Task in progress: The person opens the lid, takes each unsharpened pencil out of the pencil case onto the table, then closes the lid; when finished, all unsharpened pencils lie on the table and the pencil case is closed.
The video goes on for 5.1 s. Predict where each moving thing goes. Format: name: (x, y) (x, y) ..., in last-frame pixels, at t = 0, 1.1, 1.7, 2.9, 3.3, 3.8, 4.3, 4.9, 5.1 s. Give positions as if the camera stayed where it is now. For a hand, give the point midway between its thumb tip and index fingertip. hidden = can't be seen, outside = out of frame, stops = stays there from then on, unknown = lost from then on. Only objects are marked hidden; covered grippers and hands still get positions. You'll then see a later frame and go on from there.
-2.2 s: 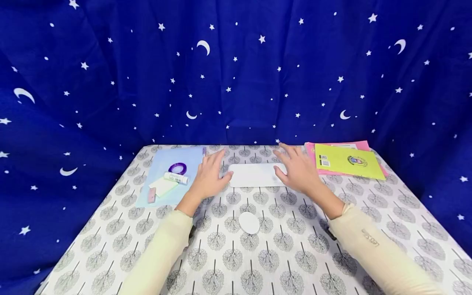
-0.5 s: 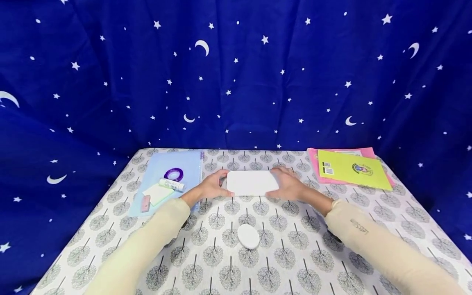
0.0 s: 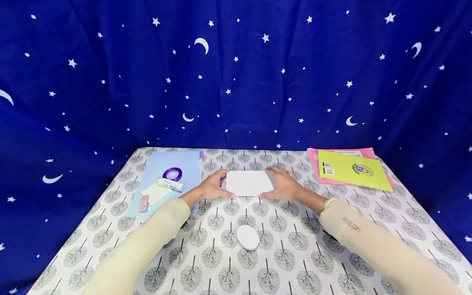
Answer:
right hand: (271, 182) (268, 185) (266, 184) (277, 179) (275, 179) (272, 180) (271, 181) (266, 189) (269, 192)

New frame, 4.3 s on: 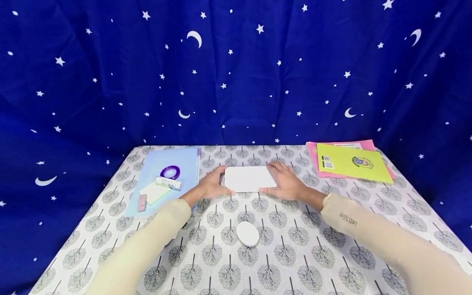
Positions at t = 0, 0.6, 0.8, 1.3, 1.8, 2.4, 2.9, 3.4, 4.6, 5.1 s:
right hand: (270, 176) (265, 185) (268, 187) (266, 186) (265, 186) (264, 182) (266, 183) (265, 181) (267, 174) (268, 167)

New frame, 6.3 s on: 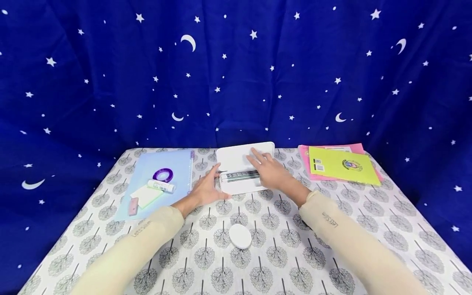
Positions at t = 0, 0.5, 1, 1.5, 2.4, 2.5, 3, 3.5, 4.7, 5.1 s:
dark striped pencil: hidden hidden hidden hidden (247, 177) (247, 177) (247, 177) (247, 175) (253, 173) (259, 175)
right hand: (261, 167) (269, 172) (272, 164) (253, 171) (253, 176) (253, 176) (253, 178) (252, 177) (260, 175) (268, 176)

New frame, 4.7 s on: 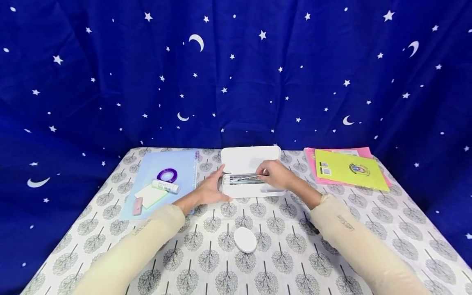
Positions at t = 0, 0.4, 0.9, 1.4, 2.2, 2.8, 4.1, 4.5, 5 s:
dark striped pencil: (258, 175) (265, 177) (277, 179) (292, 181) (310, 187) (310, 195) (310, 202) stops
right hand: (265, 177) (274, 179) (288, 182) (303, 183) (320, 189) (320, 197) (318, 205) stops

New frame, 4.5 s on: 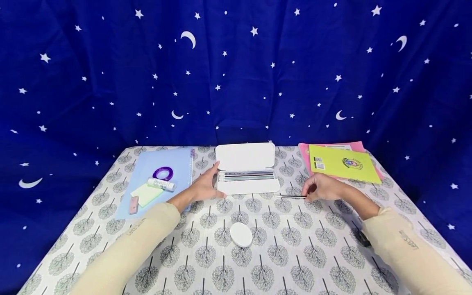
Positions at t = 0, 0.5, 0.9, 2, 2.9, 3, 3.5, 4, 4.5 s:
right hand: (313, 200) (311, 198) (307, 195) (283, 176) (267, 174) (267, 173) (267, 174) stops

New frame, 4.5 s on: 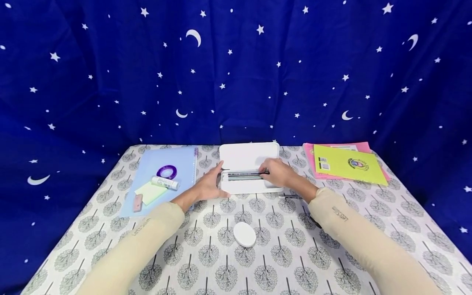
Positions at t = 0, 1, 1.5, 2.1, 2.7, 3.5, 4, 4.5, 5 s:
dark blue striped pencil: (252, 173) (251, 172) (252, 172) (250, 172) (253, 173) (265, 178) (279, 184) (290, 185) (306, 191)
right hand: (268, 175) (267, 174) (266, 172) (267, 173) (273, 173) (285, 180) (296, 184) (309, 186) (324, 191)

